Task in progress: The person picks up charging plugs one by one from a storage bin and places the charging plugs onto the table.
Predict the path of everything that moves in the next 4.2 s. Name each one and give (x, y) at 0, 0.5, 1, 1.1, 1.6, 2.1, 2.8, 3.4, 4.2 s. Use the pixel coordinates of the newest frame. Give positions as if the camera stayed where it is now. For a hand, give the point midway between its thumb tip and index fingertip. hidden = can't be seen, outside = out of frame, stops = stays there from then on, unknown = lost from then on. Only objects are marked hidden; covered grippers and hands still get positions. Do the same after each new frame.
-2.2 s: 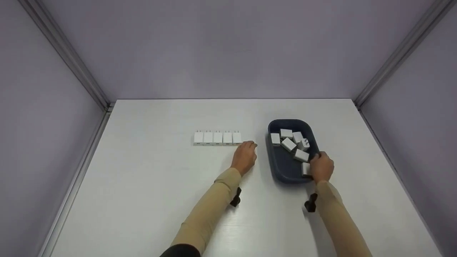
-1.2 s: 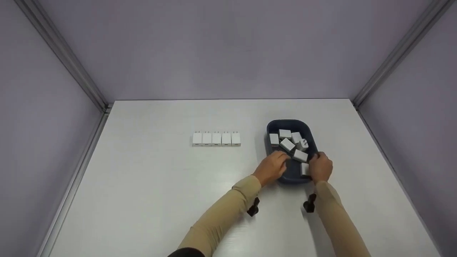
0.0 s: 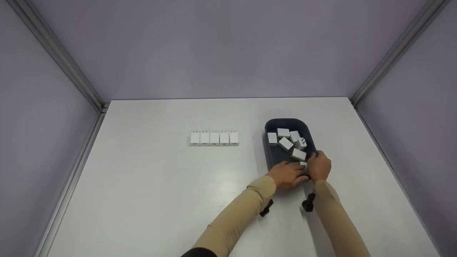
white charging plug: (303, 166) (300, 168) (298, 171) (296, 171) (297, 171) (296, 171) (297, 164) (290, 151) (275, 143)
left hand: (305, 172) (298, 173) (294, 166) (293, 165) (291, 168) (289, 168) (292, 163) (287, 152) (274, 144)

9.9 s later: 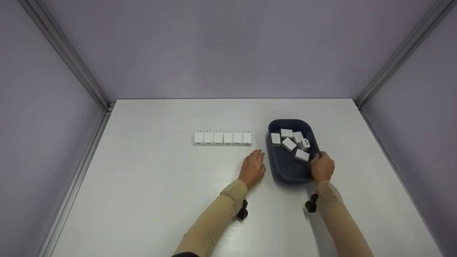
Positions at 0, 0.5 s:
left hand: (263, 157) (274, 151)

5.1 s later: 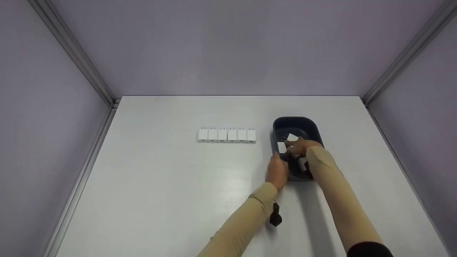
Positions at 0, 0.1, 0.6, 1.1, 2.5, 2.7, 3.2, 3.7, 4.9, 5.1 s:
left hand: (280, 156) (280, 156) (280, 155) (280, 155) (279, 151) (283, 150) (290, 156) stops
right hand: (286, 146) (286, 147) (287, 151) (292, 147) (323, 145) stops

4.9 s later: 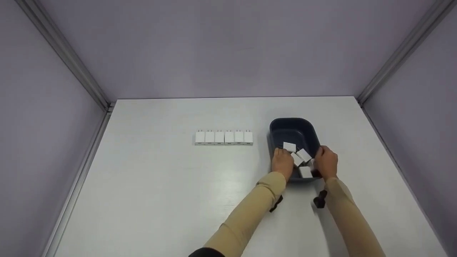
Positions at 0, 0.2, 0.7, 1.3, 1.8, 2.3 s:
white charging plug: hidden hidden hidden (292, 156) (288, 151) (281, 148)
left hand: (287, 157) (287, 157) (287, 154) (289, 154) (287, 149) (280, 146)

